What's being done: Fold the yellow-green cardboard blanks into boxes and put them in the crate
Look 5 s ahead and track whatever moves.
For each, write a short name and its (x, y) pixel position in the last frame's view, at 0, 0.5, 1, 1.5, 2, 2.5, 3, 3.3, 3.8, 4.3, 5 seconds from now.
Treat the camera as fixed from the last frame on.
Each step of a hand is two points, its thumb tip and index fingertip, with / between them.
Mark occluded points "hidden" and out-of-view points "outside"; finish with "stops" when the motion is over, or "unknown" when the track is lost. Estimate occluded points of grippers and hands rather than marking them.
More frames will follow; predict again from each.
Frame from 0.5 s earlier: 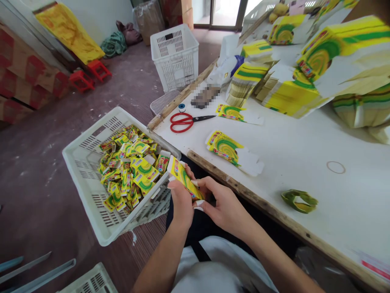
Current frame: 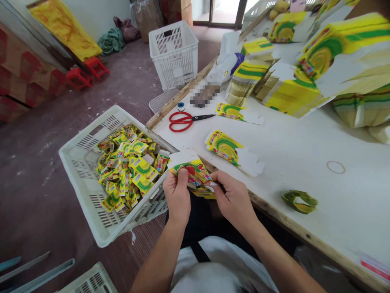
yellow-green cardboard box: (191, 173) (206, 174) (212, 178) (220, 187) (220, 186) (207, 185) (205, 184) stops
left hand: (185, 167)/(187, 169) (223, 197)/(195, 155) (214, 189)/(205, 168) (221, 200)/(215, 170) (224, 198)/(215, 170) (219, 194)/(209, 169) (211, 194)/(211, 173) (211, 195)/(204, 167) stops
right hand: (214, 181)/(207, 183) (220, 182)/(206, 189) (213, 182)/(211, 159) (221, 179)/(209, 163) (225, 181)/(214, 163) (216, 188)/(202, 178) (215, 188)/(199, 181) (218, 188)/(202, 188) (219, 188)/(205, 187) (221, 188)/(207, 188) (217, 189)/(201, 185)

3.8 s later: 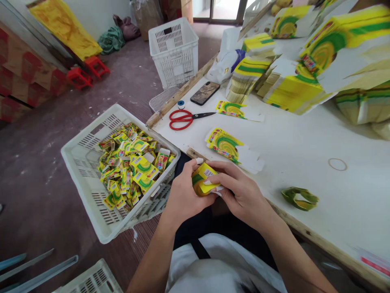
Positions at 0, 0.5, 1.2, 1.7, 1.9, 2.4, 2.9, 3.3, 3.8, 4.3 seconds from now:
yellow-green cardboard box: (205, 179) (205, 179) (206, 178) (208, 178) (209, 179) (208, 179) (210, 181) (212, 184) (208, 176) hidden
left hand: (211, 194)/(202, 162) (212, 194)/(203, 163) (211, 193)/(203, 162) (216, 194)/(207, 165) (216, 192)/(206, 169) (212, 192)/(205, 168) (214, 193)/(208, 170) (217, 198)/(212, 173) (206, 187)/(203, 166) (179, 167)/(168, 157)
right hand: (219, 185)/(204, 185) (220, 185)/(206, 185) (216, 186)/(201, 183) (217, 185)/(208, 182) (219, 184)/(209, 178) (221, 185)/(208, 180) (224, 186)/(211, 187) (230, 187)/(217, 190) (213, 185)/(215, 163) (234, 157)/(232, 149)

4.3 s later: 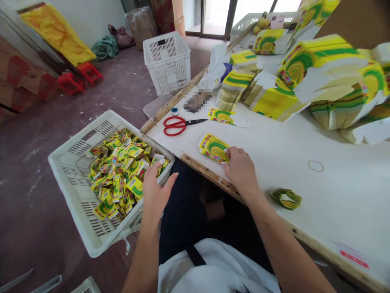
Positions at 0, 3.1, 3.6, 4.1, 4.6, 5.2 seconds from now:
yellow-green cardboard box: (219, 151) (198, 177) (200, 180) (137, 172) hidden hidden
yellow-green cardboard box: hidden (212, 148) (212, 148) (214, 149) (212, 150) (172, 180)
left hand: (173, 173)/(162, 163) (202, 178)/(193, 163) (200, 191)/(200, 172) (173, 168)/(158, 158) (195, 184)/(193, 173) (165, 167)/(181, 168)

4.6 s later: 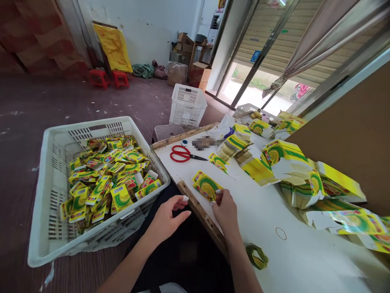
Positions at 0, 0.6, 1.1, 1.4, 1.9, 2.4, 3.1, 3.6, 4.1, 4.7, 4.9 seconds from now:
yellow-green cardboard box: (208, 187) (178, 199) (203, 194) (203, 209) (204, 211) (194, 209) hidden hidden hidden hidden hidden
yellow-green cardboard box: hidden (210, 185) (210, 185) (210, 185) (210, 185) (210, 185) (210, 185) (210, 189) (209, 185) (170, 190) (177, 195)
left hand: (189, 212)/(187, 201) (177, 186)/(184, 192) (193, 200)/(179, 178) (200, 225)/(199, 197) (199, 224)/(203, 201) (190, 221)/(192, 200) (166, 185)/(136, 171) (182, 199)/(177, 188) (192, 205)/(188, 198) (163, 184)/(172, 187) (177, 192)/(179, 187)
right hand: (215, 202)/(217, 194) (185, 223)/(190, 208) (221, 206)/(213, 202) (212, 211)/(223, 194) (196, 216)/(195, 194) (205, 217)/(194, 203) (219, 202)/(222, 187) (217, 203)/(215, 190) (215, 200)/(220, 189) (176, 224)/(181, 210) (192, 211)/(191, 207)

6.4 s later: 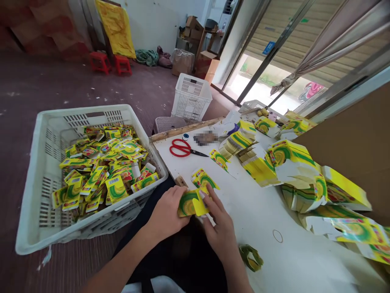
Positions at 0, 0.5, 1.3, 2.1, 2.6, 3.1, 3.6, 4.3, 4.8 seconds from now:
yellow-green cardboard box: (205, 181) (205, 181) (204, 185) (184, 194) (194, 202) (201, 214) (198, 204) (190, 210) (189, 204)
left hand: (187, 215)/(191, 195) (191, 217)/(192, 193) (172, 187)/(161, 176) unknown
right hand: (203, 212)/(196, 194) (197, 213)/(194, 192) (213, 201)/(210, 188) (184, 215)/(191, 200) (212, 209)/(198, 206) (212, 200)/(231, 188) unknown

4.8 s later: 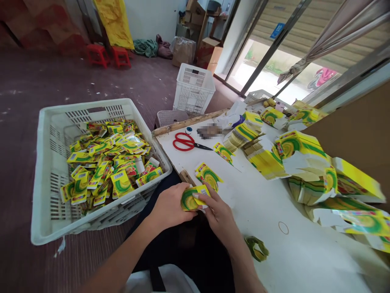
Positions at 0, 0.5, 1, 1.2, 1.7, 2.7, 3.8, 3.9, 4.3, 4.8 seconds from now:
yellow-green cardboard box: (194, 198) (178, 174) (142, 151) stops
yellow-green cardboard box: (209, 177) (209, 177) (209, 178) (211, 174) (172, 187) (202, 199) (195, 204) (196, 203) (200, 206) hidden
left hand: (194, 212)/(193, 191) (183, 188)/(177, 175) (187, 187)/(184, 183) (193, 192)/(190, 184) (164, 173)/(177, 177) (203, 212)/(200, 188) (194, 214)/(194, 193) (195, 215)/(195, 192) (198, 219)/(199, 195) unknown
right hand: (204, 206)/(195, 196) (215, 195)/(219, 182) (216, 193)/(218, 184) (215, 191)/(223, 180) (175, 215)/(182, 198) (213, 196)/(224, 177) (207, 212)/(192, 205) (208, 213)/(192, 203) (205, 213)/(196, 205) (216, 190)/(216, 180)

